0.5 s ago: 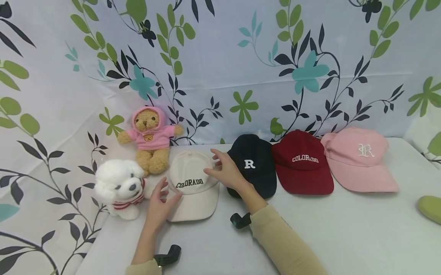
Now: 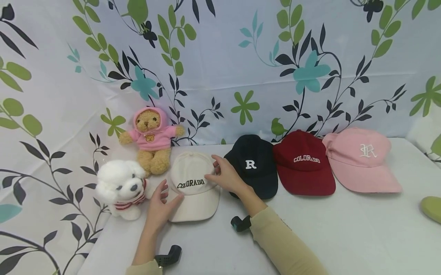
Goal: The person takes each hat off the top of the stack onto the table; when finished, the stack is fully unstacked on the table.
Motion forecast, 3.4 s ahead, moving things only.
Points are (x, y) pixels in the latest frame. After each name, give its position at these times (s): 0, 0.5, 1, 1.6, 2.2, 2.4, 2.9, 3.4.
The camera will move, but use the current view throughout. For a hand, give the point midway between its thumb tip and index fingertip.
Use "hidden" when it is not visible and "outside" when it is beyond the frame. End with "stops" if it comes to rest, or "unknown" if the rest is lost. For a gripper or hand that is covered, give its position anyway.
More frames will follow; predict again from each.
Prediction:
cream Colorado baseball cap: (194, 186) (193, 186) (192, 185) (194, 183) (196, 174) (197, 172) stops
left hand: (170, 187) (171, 188) (171, 187) (173, 185) (177, 176) (178, 174) stops
right hand: (205, 165) (204, 165) (204, 165) (207, 164) (210, 156) (211, 154) (213, 153) (215, 153)

